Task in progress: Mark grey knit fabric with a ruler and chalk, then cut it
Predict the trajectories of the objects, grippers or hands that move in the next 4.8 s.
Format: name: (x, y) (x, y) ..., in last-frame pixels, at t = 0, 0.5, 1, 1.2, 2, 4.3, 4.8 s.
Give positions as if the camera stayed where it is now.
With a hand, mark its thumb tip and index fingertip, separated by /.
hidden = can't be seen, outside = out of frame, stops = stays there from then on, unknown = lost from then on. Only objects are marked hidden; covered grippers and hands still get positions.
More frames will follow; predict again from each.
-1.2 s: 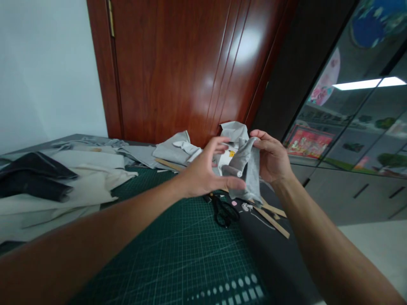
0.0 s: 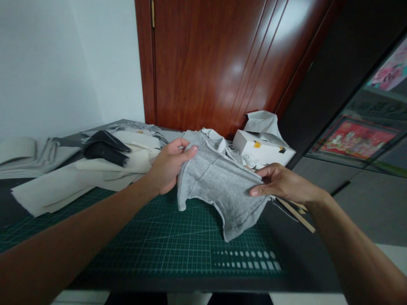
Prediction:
grey knit fabric piece with curved edges: (219, 185) (203, 192) (200, 221) (197, 201) (194, 220) (214, 206) (214, 197)
left hand: (202, 149)/(191, 152) (168, 187)/(165, 190) (181, 211)/(184, 219) (217, 223)/(227, 227) (190, 241)/(195, 201) (208, 209)/(215, 191) (206, 211)/(214, 191)
right hand: (251, 196)/(253, 193) (248, 208)/(248, 218) (228, 240)/(233, 251) (230, 238)/(226, 243) (199, 237)/(207, 202) (230, 151)/(231, 150) (226, 146)/(228, 143)

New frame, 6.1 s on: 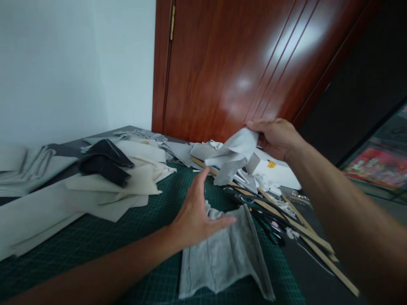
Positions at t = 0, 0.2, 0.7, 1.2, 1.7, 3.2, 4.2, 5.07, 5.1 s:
grey knit fabric piece with curved edges: (224, 252) (224, 252) (224, 252) (224, 252) (224, 252) (227, 245) (225, 257) (218, 261) (219, 257)
rectangular grey knit fabric piece: (234, 154) (215, 152) (218, 153) (222, 172) (226, 174) (122, 184) stops
left hand: (233, 218)/(210, 170) (221, 164)/(189, 145) (195, 159)/(184, 137) (217, 156)/(189, 135) (183, 157)/(177, 154) (211, 206)/(208, 197) (194, 249)/(197, 228) (179, 269)/(181, 266) (180, 265)/(182, 262)
right hand: (245, 124)/(248, 123) (230, 139)/(232, 132) (240, 123)/(241, 138) (245, 141)/(254, 145) (289, 157)/(280, 155) (245, 229)/(245, 224) (257, 246)/(256, 233) (258, 294)/(255, 278) (262, 290)/(258, 284)

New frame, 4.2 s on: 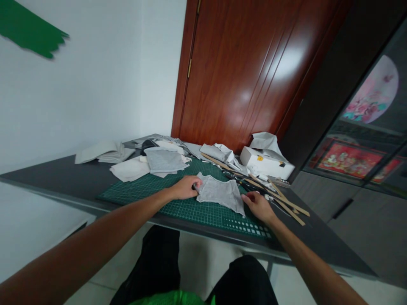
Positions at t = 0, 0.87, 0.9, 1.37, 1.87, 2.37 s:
grey knit fabric piece with curved edges: (219, 193) (215, 187) (216, 185) (214, 195) (212, 197) (215, 205)
left hand: (203, 190)/(205, 182) (196, 191)/(197, 191) (197, 189)/(198, 189) (196, 173)/(195, 170) (214, 210)/(228, 191) (208, 214)/(215, 184)
right hand: (240, 196)/(242, 192) (235, 206)/(235, 202) (237, 204)/(237, 204) (241, 182)/(241, 177) (208, 206)/(217, 179) (221, 214)/(228, 190)

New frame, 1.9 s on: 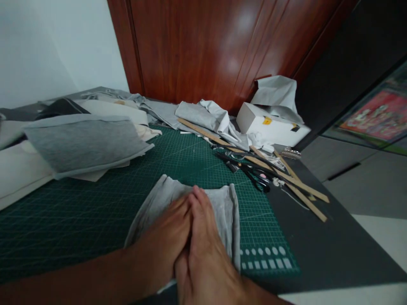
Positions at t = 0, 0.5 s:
grey knit fabric piece with curved edges: (191, 220) (199, 221)
left hand: (196, 242)/(222, 204) (186, 249)/(197, 192)
right hand: (181, 250)/(198, 197) (209, 243)/(221, 196)

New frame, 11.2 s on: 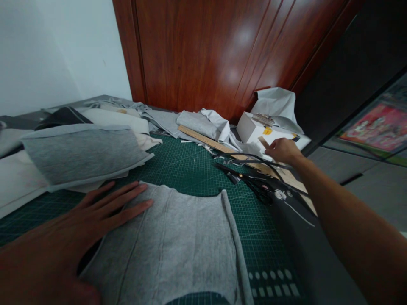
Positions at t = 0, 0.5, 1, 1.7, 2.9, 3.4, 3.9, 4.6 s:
grey knit fabric piece with curved edges: hidden (170, 250) (169, 246) (172, 245) (160, 255) (162, 268) (153, 269) (174, 256)
wooden ruler: (289, 176) (315, 110) (200, 274) (190, 269) stops
black tailor's scissors: (252, 184) (252, 184) (252, 184) (241, 175) hidden (106, 254) (127, 211) (127, 211)
right hand: (264, 151)/(269, 150) (318, 79)/(312, 86) (189, 173)/(195, 190) (241, 186)/(245, 186) unknown

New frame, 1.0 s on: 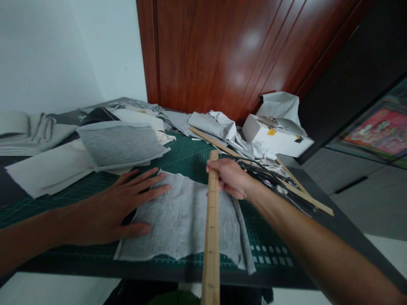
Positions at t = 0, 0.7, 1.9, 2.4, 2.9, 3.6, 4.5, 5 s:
grey knit fabric piece with curved edges: (184, 219) (186, 218) (179, 224) (180, 233) (173, 233) (187, 228) (186, 233) (189, 233)
wooden ruler: (212, 233) (202, 235) stops
black tailor's scissors: (262, 177) (245, 169) hidden (140, 217) (153, 188) stops
left hand: (152, 226)/(169, 189) (149, 229)/(168, 187) (123, 266)/(155, 180) (122, 259)/(153, 182) (105, 267)/(143, 182) (217, 198)/(223, 203) (251, 246)/(249, 193) (259, 254)/(257, 197)
right hand: (201, 163)/(206, 176) (245, 178)/(249, 179) unknown

